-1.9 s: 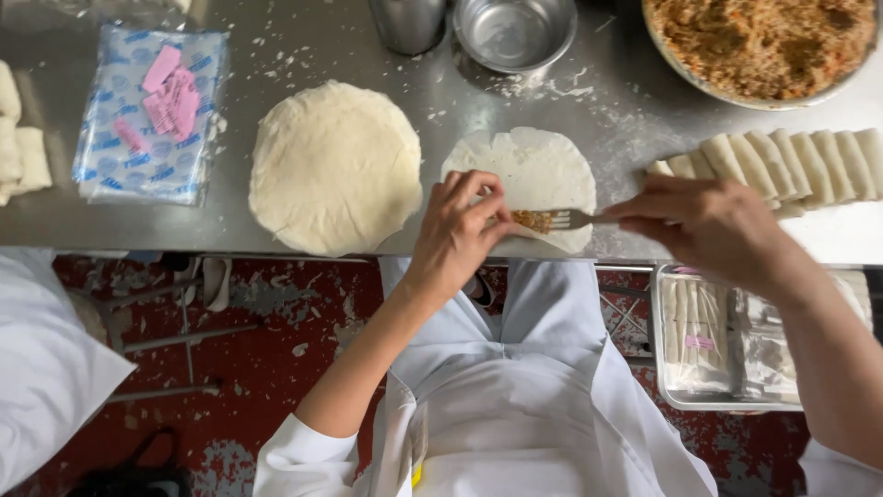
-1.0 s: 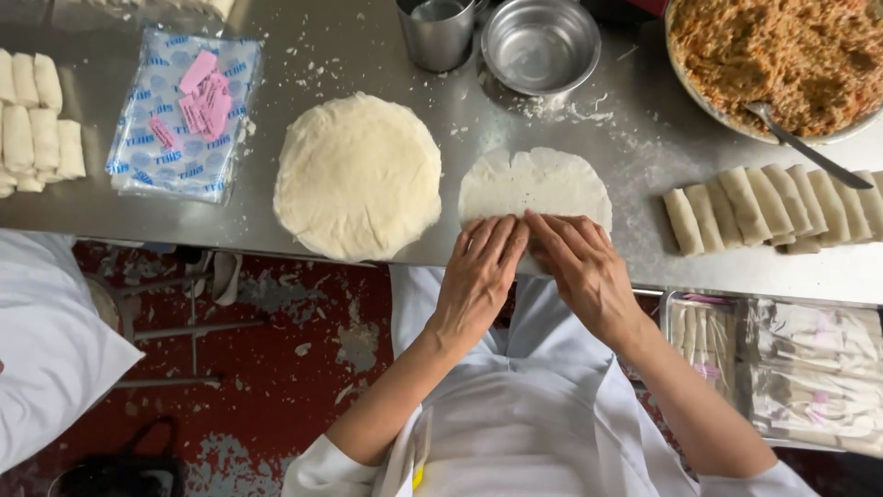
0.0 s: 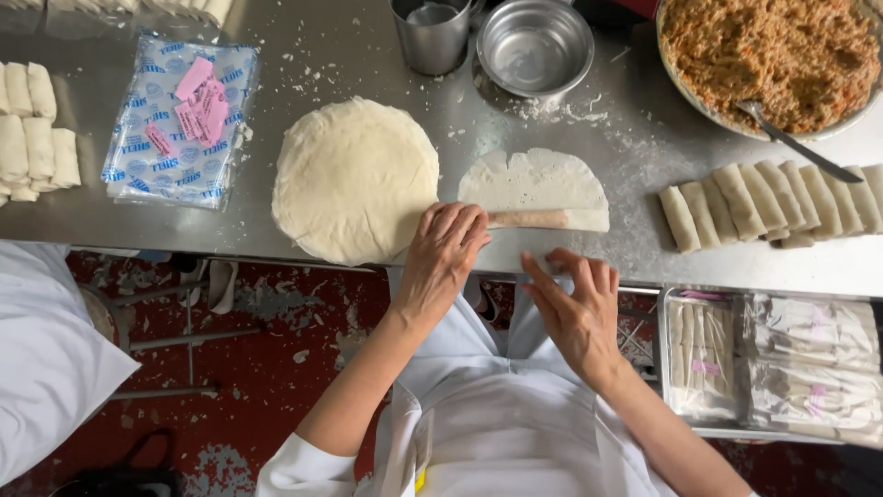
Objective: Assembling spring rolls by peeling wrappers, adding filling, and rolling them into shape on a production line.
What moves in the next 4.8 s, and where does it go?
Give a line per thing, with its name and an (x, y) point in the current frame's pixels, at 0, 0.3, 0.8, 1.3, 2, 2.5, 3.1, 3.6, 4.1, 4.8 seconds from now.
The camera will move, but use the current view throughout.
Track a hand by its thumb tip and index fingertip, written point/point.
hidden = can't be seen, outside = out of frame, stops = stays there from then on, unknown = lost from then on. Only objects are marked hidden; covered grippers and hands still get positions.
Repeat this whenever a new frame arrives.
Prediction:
thin spring roll wrapper: (534, 196) (531, 194) (554, 188) (555, 195) (556, 187) (532, 177) (533, 188) (524, 188) (533, 191) (536, 193)
left hand: (492, 235)/(483, 216) (494, 234)/(481, 220) (513, 225)/(510, 226) (520, 209)/(534, 203) (530, 234)/(543, 215) (531, 241)/(554, 204) (536, 246)/(542, 203) (545, 253)/(543, 215) (539, 244)/(541, 213) (518, 243)/(537, 182)
right hand: (528, 285)/(525, 259) (523, 240)/(516, 196) (517, 227)/(511, 178) (500, 280)/(494, 267) (598, 229)/(576, 217) (551, 226)/(542, 221) (509, 119)/(516, 84) (523, 204)/(509, 156) (531, 151)/(523, 148) (539, 248)/(543, 212)

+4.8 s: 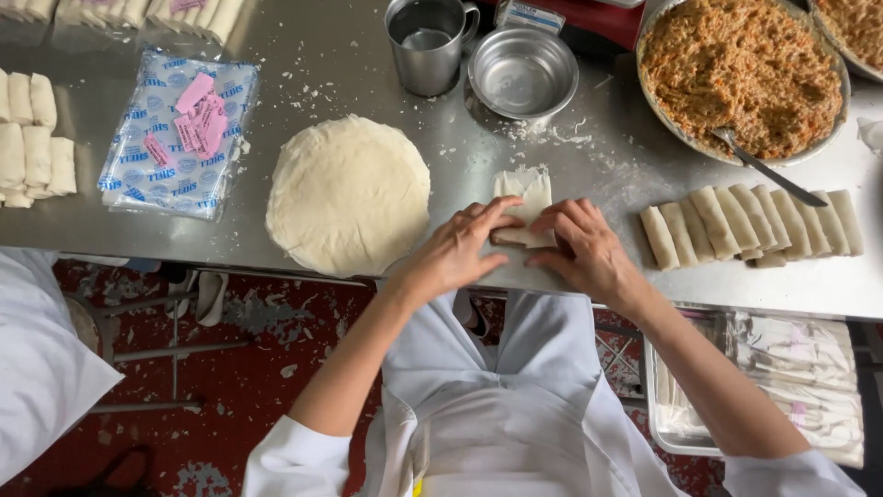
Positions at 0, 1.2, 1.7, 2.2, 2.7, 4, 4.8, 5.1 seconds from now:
thin spring roll wrapper: (523, 210) (524, 198) (526, 193) (536, 185) (527, 175) (521, 277) (591, 268) (725, 208)
left hand: (506, 257)/(524, 199) (504, 192)/(508, 186) (505, 209)/(516, 188) (521, 194)/(541, 182) (511, 193)/(520, 172) (513, 288)/(519, 262) (566, 307)/(599, 306) (531, 287)/(551, 268)
right hand: (526, 263)/(530, 228) (545, 189)/(544, 182) (543, 202)/(536, 185) (539, 183)/(538, 174) (540, 189)/(533, 168) (534, 280)/(542, 261) (583, 277)/(585, 255) (704, 230)/(742, 209)

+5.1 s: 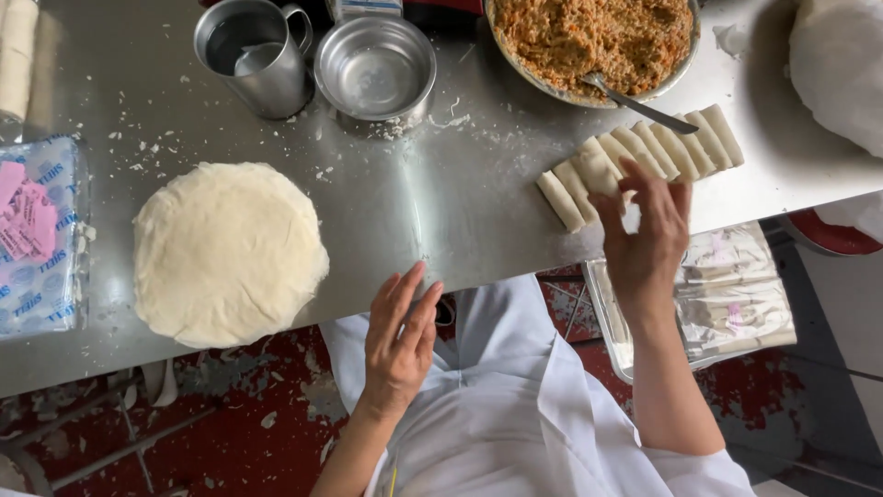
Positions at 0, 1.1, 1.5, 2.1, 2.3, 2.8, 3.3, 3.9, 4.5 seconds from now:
thin spring roll wrapper: (600, 168) (623, 168) (613, 170) (583, 198) stops
thin spring roll wrapper: hidden hidden hidden (188, 280) (188, 280) (159, 280) (233, 265) (246, 260) (274, 271)
left hand: (431, 308)/(442, 286) (608, 150)/(611, 140) (590, 155)/(603, 127) (128, 419)/(83, 399) (156, 390)/(115, 366) (100, 385)/(137, 329) (238, 344)/(232, 351) (211, 337)/(194, 312) (221, 356)/(192, 322)
right hand: (587, 196)/(613, 168) (638, 193)/(647, 201) (626, 202)/(632, 208) (417, 237)/(414, 237) (204, 383)/(161, 363) (187, 335)/(184, 335) (254, 319)/(263, 330) (245, 295)/(255, 297) (292, 256)/(282, 245)

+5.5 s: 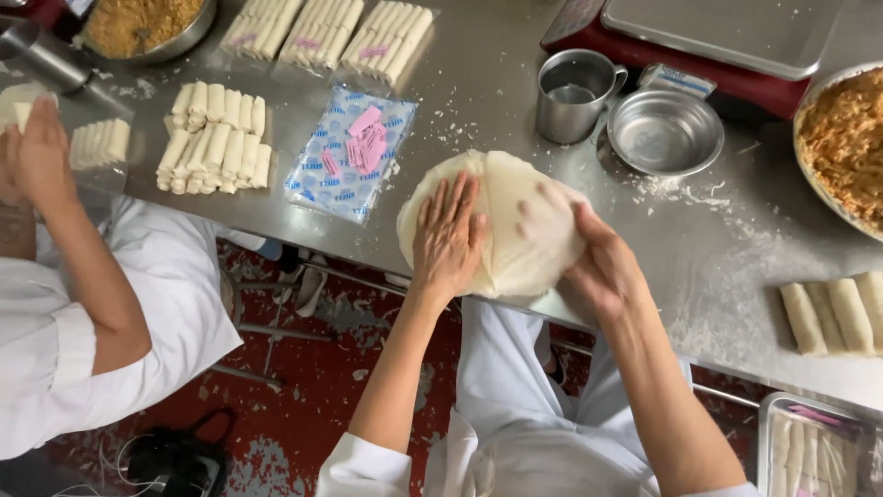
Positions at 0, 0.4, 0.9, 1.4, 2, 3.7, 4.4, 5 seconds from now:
thin spring roll wrapper: (531, 232) (729, 257) (656, 282) (635, 289) (639, 288) (631, 293) (664, 282) (644, 280)
left hand: (483, 215)/(474, 182) (478, 219)/(473, 178) (610, 262)/(617, 251) (605, 255)/(608, 239) (609, 258)/(610, 242) (602, 277)/(602, 257) (615, 247)/(614, 239) (647, 289)/(662, 243)
right hand: (573, 201)/(552, 187) (846, 264)/(817, 201) (740, 272)/(721, 240) (714, 289)/(719, 257) (708, 282)/(729, 259) unknown

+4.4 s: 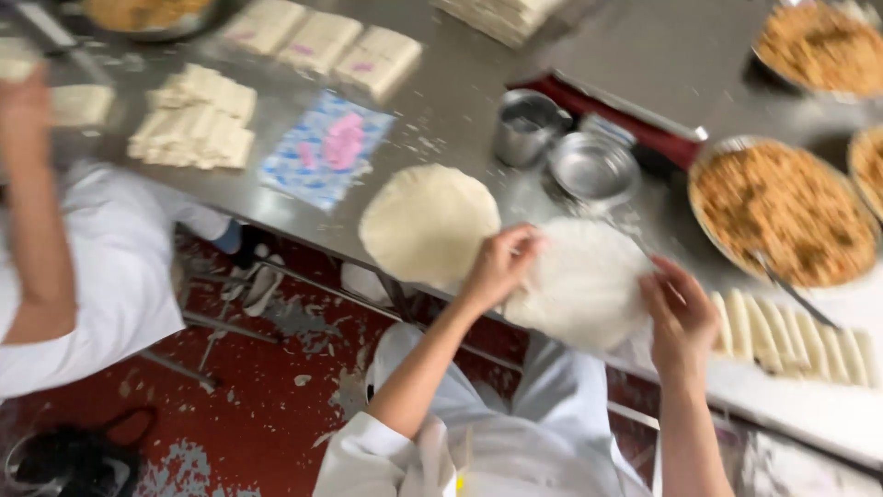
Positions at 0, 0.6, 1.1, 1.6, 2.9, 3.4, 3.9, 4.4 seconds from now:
metal fork: (796, 294) (796, 294) (796, 294) (796, 294) (777, 268) (823, 235) (869, 203) (826, 225)
left hand: (542, 242)/(543, 239) (569, 286)/(582, 248) (594, 307)/(599, 265) (568, 302)/(588, 268) (546, 321)/(557, 274) (563, 318)/(577, 274) (580, 317)/(592, 276) (581, 316)/(591, 278)
right hand: (645, 280)/(656, 262) (591, 266)/(589, 239) (556, 198)/(567, 179) (583, 235)/(585, 205) (811, 290)/(813, 281) outside outside/(868, 204) (838, 232)/(833, 218)

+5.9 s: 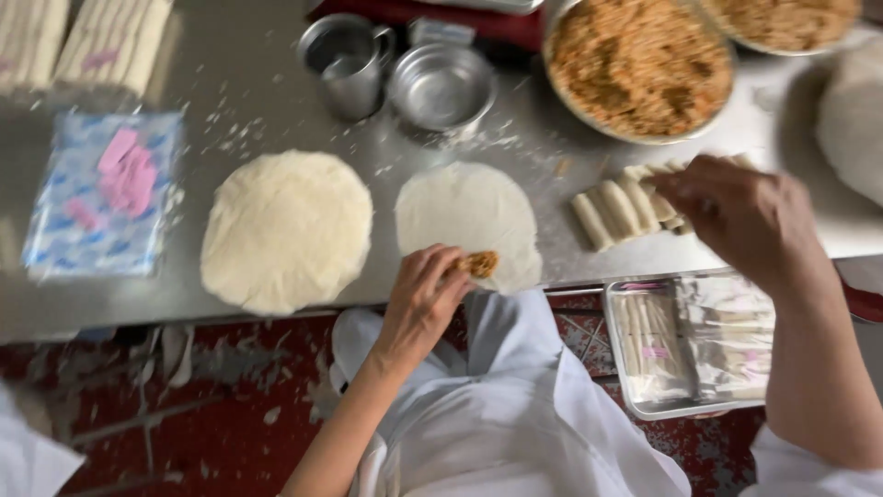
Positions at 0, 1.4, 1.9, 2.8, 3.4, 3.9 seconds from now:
thin spring roll wrapper: (466, 225) (463, 212) (477, 201) (460, 201) (463, 196) (463, 193)
left hand: (470, 277)/(467, 270) (419, 248)/(423, 245) (443, 247)/(446, 239) (449, 255)/(470, 229) (449, 219)/(448, 221) (442, 210)/(448, 208)
right hand: (670, 193)/(652, 183) (505, 228)/(485, 197) (449, 240)/(432, 204) (478, 238)/(473, 234) (470, 220)/(466, 205) (472, 201)/(467, 151)

